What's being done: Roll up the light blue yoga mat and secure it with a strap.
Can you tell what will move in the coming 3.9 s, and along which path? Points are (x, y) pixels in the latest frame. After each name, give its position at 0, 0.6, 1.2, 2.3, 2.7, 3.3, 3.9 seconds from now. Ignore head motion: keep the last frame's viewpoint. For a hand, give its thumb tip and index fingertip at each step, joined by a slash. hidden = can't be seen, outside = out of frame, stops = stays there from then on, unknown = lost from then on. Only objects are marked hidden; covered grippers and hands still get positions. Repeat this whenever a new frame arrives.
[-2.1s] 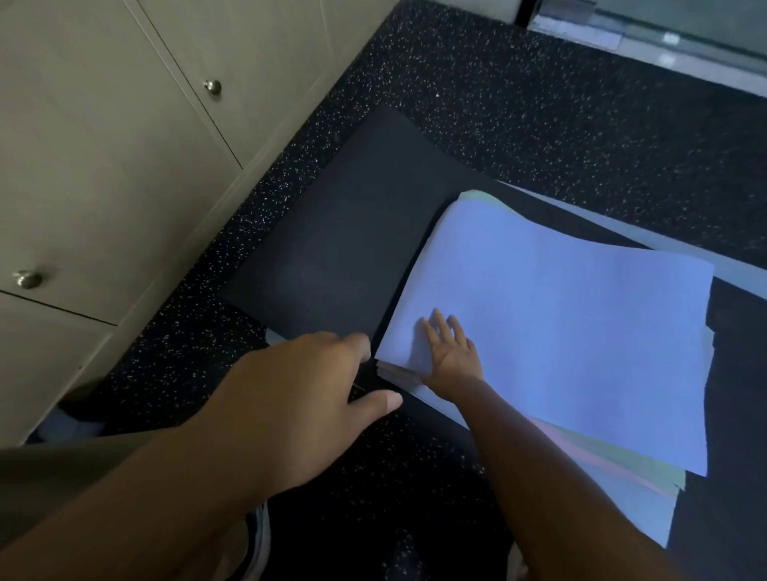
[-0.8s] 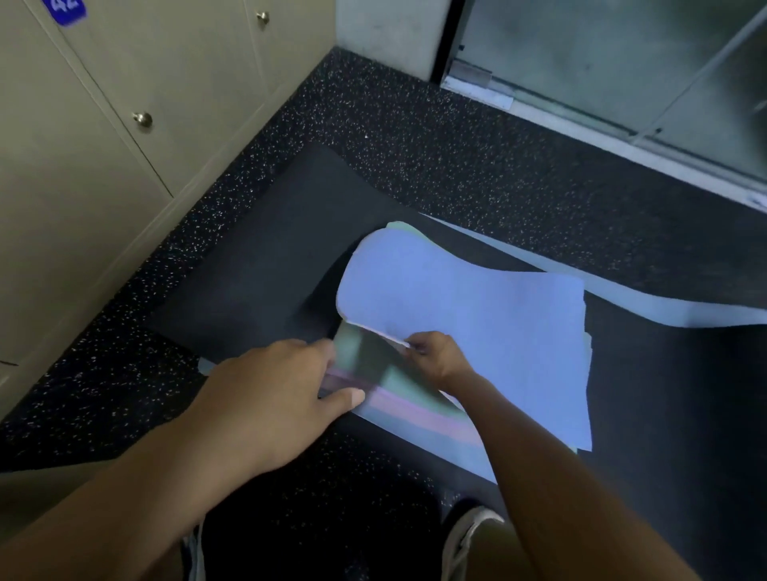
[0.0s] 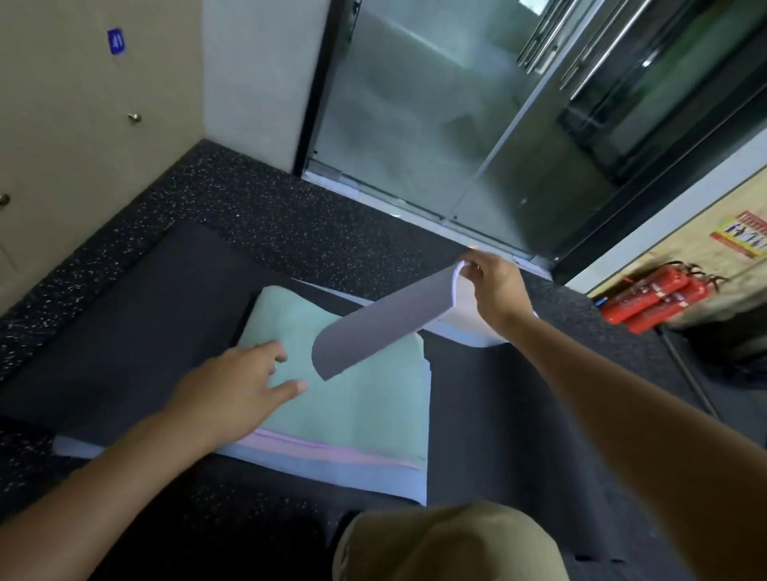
light blue yoga mat with pink underside: (413, 309) (350, 347) (295, 340) hidden hidden hidden hidden
left hand: (310, 379)/(289, 353) (331, 351)/(313, 341) (276, 315)/(279, 349) outside unknown
right hand: (468, 270)/(460, 272) (369, 266)/(371, 273) (341, 417)/(350, 392) outside/(519, 545) outside unknown

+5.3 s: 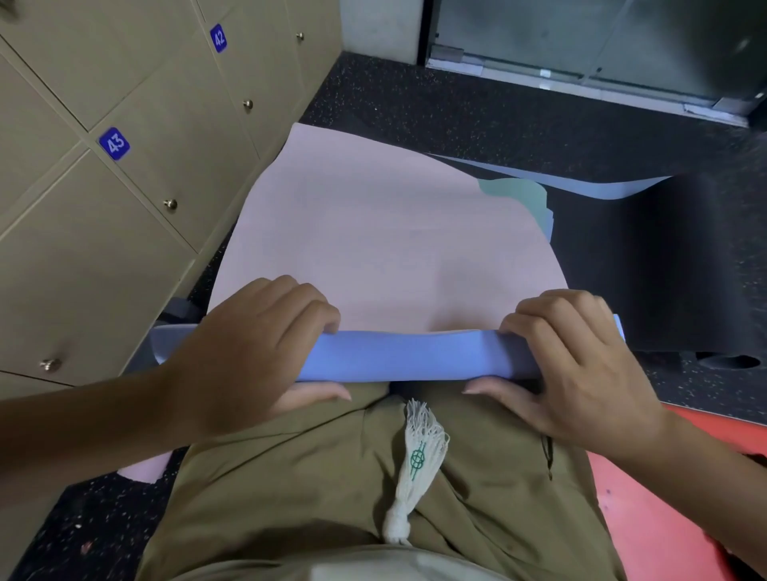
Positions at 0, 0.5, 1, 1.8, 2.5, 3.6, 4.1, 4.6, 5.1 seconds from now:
light blue yoga mat with pink underside: (389, 270) (395, 270) (395, 275) (391, 271) (387, 258) (381, 250) (392, 245) (388, 229) (381, 221)
left hand: (354, 384)/(318, 327) (356, 382)/(303, 335) (337, 339)/(296, 339) (357, 342)/(278, 333) (349, 329)/(296, 309) (356, 331)/(327, 296) (351, 288)/(334, 284) (356, 250)/(351, 247) (372, 268)/(346, 252)
right hand: (468, 363)/(510, 318) (467, 359)/(502, 321) (464, 362)/(490, 347) (476, 337)/(486, 340) (456, 304)/(500, 313) (452, 279)/(472, 285) (456, 288)/(478, 279) (445, 245)/(456, 246) (446, 235)/(457, 236)

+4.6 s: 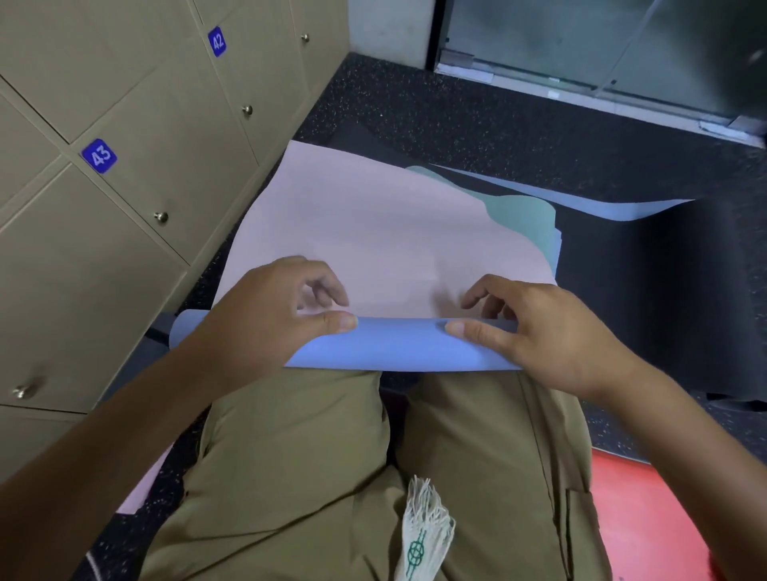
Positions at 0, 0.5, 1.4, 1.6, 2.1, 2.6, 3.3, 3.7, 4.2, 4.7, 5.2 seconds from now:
light blue yoga mat with pink underside: (389, 294) (382, 281) (392, 263) (391, 263) (397, 255) (393, 241) (397, 224) (393, 222) (390, 220) (405, 211) (413, 194)
left hand: (353, 316)/(347, 314) (370, 340)/(341, 311) (375, 270)/(369, 272) (391, 303)/(365, 269) (393, 286)/(378, 257) (388, 246)/(380, 236) (396, 223)/(384, 222) (394, 206)/(384, 201) (391, 246)/(357, 197) (400, 220)/(359, 207) (401, 208)/(366, 177)
right hand: (455, 321)/(466, 309) (456, 305)/(466, 297) (455, 272)/(465, 279) (453, 265)/(459, 275) (450, 274)/(465, 254) (440, 254)/(449, 255) (427, 267)/(444, 216) (421, 253)/(433, 209) (419, 216)/(433, 214) (432, 214)/(464, 212) (439, 181)/(473, 184)

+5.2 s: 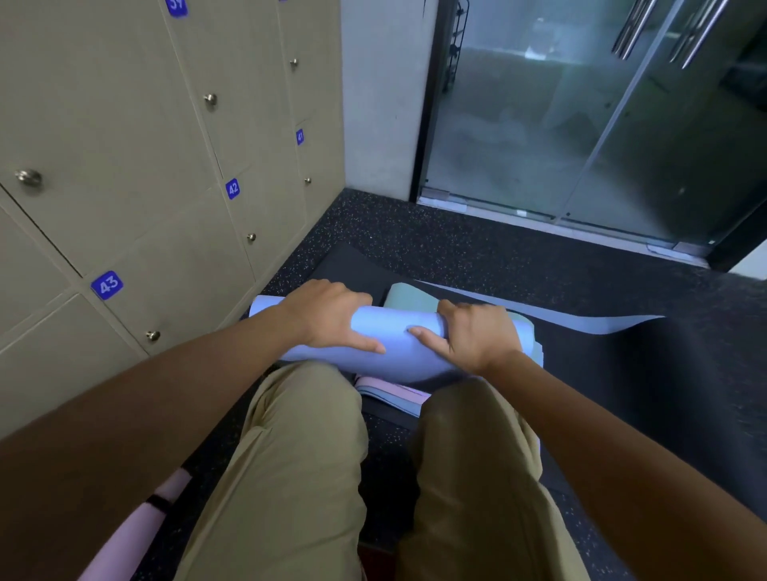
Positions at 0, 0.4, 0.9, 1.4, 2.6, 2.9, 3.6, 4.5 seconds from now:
light blue yoga mat with pink underside: (393, 335) (425, 288) (438, 446) outside outside (404, 578) (413, 540) (410, 475)
left hand: (382, 349)/(351, 320) (412, 280)/(372, 240) (399, 504)/(355, 388) outside outside/(372, 558) outside/(394, 545) (385, 579)/(406, 488) (409, 540)/(402, 429)
right hand: (416, 328)/(448, 324) (459, 254)/(508, 250) (495, 442)/(575, 421) outside outside/(466, 561) (455, 556)/(451, 534) (464, 580)/(478, 504) (482, 484)/(485, 449)

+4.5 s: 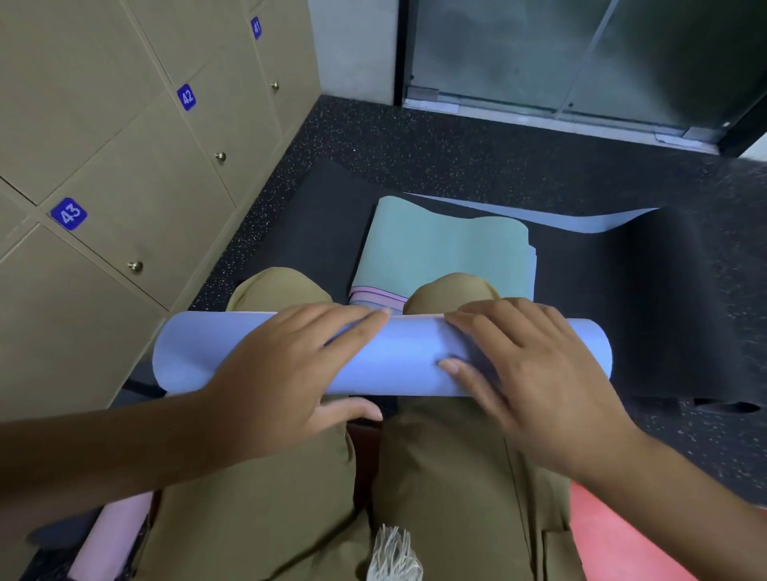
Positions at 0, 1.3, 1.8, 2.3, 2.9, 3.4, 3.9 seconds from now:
light blue yoga mat with pink underside: (383, 353) (394, 281) (461, 205) (521, 236) (537, 344) (500, 345) (492, 338)
left hand: (384, 408)/(375, 314) (415, 326)/(392, 266) (476, 234)/(447, 194) (514, 287)/(523, 218) (734, 335)/(621, 301) (690, 388)/(603, 343) (673, 370)/(580, 337)
right hand: (453, 353)/(459, 325) (456, 259)/(474, 270) (594, 176)/(668, 108) (637, 169)/(676, 91) (755, 325)/(707, 308) outside (748, 579)/outside

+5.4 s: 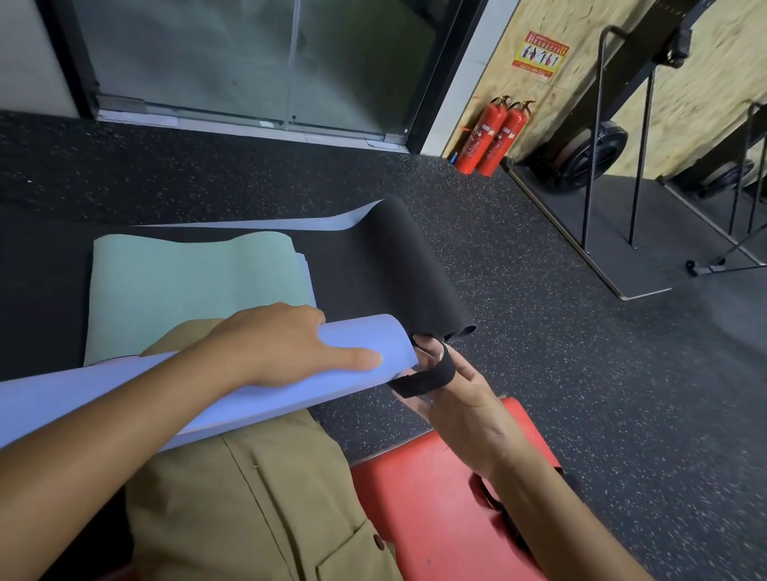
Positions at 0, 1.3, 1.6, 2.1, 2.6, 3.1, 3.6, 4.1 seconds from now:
light blue yoga mat with pink underside: (204, 389) (155, 393) (153, 399) (153, 404) (169, 401) (162, 403) (211, 401) (160, 416)
black elastic strap: (431, 376) (378, 349) (369, 363) (361, 369) (348, 391) (333, 383) (322, 363) (309, 324)
left hand: (379, 354)/(326, 334) (367, 353)/(311, 359) (369, 364)/(321, 352) (372, 341)/(365, 340) (385, 363)/(350, 361) (358, 362)/(330, 350) (342, 346)/(338, 317) (237, 408)/(241, 333)
right hand: (421, 367)/(405, 343) (357, 369)/(342, 321) (369, 380)/(336, 323) (350, 373)/(359, 291) (335, 408)/(382, 360) (324, 423)/(369, 344) (373, 346)/(363, 317) (373, 284)/(356, 278)

